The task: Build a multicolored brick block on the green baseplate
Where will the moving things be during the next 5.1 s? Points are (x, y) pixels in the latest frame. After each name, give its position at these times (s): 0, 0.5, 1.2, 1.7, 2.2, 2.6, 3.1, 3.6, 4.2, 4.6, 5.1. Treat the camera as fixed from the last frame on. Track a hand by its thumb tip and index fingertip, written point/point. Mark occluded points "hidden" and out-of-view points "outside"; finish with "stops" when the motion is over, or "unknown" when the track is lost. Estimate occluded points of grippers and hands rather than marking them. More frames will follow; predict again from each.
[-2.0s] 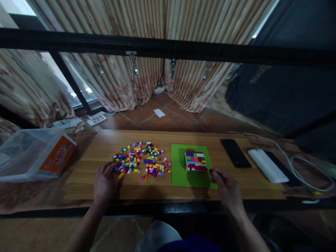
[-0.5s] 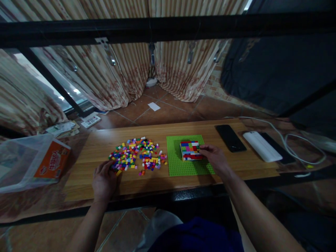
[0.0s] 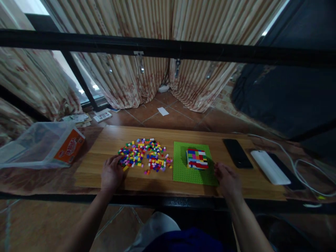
small red brick: hidden hidden (148, 155) (159, 158) (162, 160) hidden hidden hidden hidden hidden hidden
small pink brick: hidden hidden hidden hidden hidden hidden hidden (181, 165) (204, 162) stops
right hand: (219, 164)/(219, 165) (165, 151)/(163, 151) (149, 153)/(149, 155) (159, 159)/(158, 156) (164, 161)/(161, 161) (149, 151)/(146, 151) (148, 152)/(146, 154) (183, 165)/(181, 165) (206, 163)/(202, 164) stops

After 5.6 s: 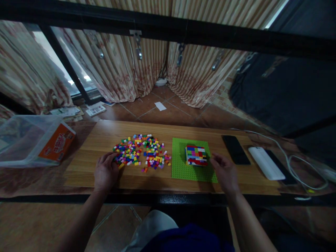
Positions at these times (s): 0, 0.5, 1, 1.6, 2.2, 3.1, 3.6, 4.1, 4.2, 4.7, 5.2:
small lavender brick: hidden hidden hidden hidden hidden hidden hidden (184, 158) (201, 158) (207, 161) (206, 161)
right hand: (209, 158)/(210, 155) (201, 157)/(206, 156) (203, 158)/(207, 157) (161, 168)/(162, 166) (167, 165)/(165, 163) (155, 153)/(153, 156) (153, 153)/(152, 155) (188, 159)/(185, 160) (203, 160)/(200, 161) (208, 161)/(205, 163) (206, 162)/(205, 164)

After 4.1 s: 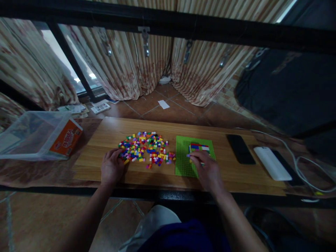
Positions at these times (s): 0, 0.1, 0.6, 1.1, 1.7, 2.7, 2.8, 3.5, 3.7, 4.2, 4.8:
green baseplate with multicolored brick block: (196, 156) (196, 156) (196, 156) (196, 156) (196, 156) (196, 156) (196, 156) (196, 157) (197, 157) (202, 160) (195, 159)
small lavender brick: (188, 155) (205, 156) (211, 159) (209, 159) (208, 159) hidden hidden hidden hidden hidden hidden
right hand: (192, 156)/(188, 158) (207, 158)/(204, 159) (212, 159)/(209, 161) (210, 160)/(208, 161) (208, 159)/(209, 160) (207, 154)/(209, 154) (210, 155)/(210, 154) (189, 156)/(206, 144) (195, 157)/(207, 142) (208, 162)/(198, 144) (204, 163)/(187, 145)

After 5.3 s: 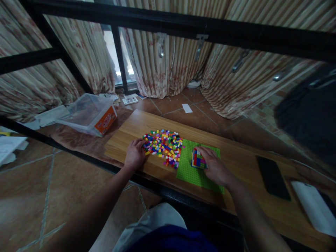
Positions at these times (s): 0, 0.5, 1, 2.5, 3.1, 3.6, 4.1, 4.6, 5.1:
green baseplate with multicolored brick block: (200, 164) (207, 167) (209, 170) (213, 169) stops
small yellow brick: hidden hidden hidden hidden hidden hidden hidden (185, 157) (184, 172)
left hand: (141, 148)/(147, 143) (141, 148)/(147, 143) (141, 148)/(147, 143) (141, 148)/(147, 143) (141, 148)/(147, 143) (141, 149)/(148, 143) (141, 148)/(147, 143) (141, 147)/(146, 142) (180, 174)/(179, 170)
right hand: (209, 170)/(195, 149) (216, 172)/(202, 150) (218, 175)/(204, 154) (205, 172)/(200, 171) (182, 161)/(176, 158) (166, 150)/(165, 149) (172, 148)/(170, 148) (187, 159)/(185, 158) (188, 178)/(185, 178)

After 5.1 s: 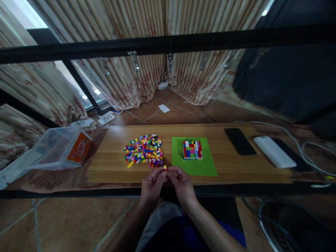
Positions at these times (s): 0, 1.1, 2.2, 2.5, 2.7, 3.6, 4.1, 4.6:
small yellow brick: (165, 167) (193, 182) (200, 211) (200, 211) (200, 211) (198, 206) (190, 190) (188, 192)
small red brick: (165, 170) (192, 184) (201, 208) (201, 207) (201, 207) (198, 201) (191, 186) (190, 189)
left hand: (162, 171)/(163, 167) (194, 186)/(194, 190) (202, 209)/(202, 214) (202, 209)/(202, 214) (201, 209)/(202, 214) (200, 204)/(200, 205) (192, 193)/(191, 185) (192, 194)/(190, 189)
right hand: (167, 171)/(168, 172) (197, 182)/(192, 180) (198, 151)/(196, 153) (199, 150)/(197, 151) (199, 150)/(198, 150) (200, 149)/(199, 150) (194, 187)/(189, 186) (191, 190)/(186, 191)

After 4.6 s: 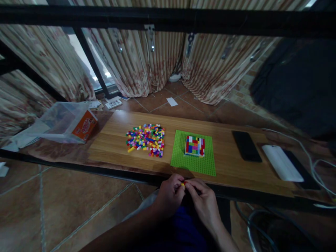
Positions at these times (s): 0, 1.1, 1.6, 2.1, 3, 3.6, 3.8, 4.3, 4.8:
small yellow brick: (183, 185) (162, 167) (168, 172) (199, 154) (200, 150) (199, 149) (199, 149) hidden hidden
small red brick: (185, 182) (167, 156) hidden hidden hidden hidden hidden hidden hidden
left hand: (186, 188)/(185, 183) (165, 168)/(162, 167) (170, 173)/(169, 164) (170, 168)/(170, 164) (150, 157)/(149, 156) (130, 150)/(128, 149) (127, 150)/(125, 148) (118, 143)/(118, 140) (119, 141)/(121, 135)
right hand: (186, 183)/(180, 184) (167, 156)/(163, 156) (171, 174)/(166, 172) (199, 156)/(198, 155) (201, 151)/(202, 150) (200, 148)/(203, 149) (200, 148)/(202, 149) (201, 148)/(202, 150) (169, 157)/(166, 158)

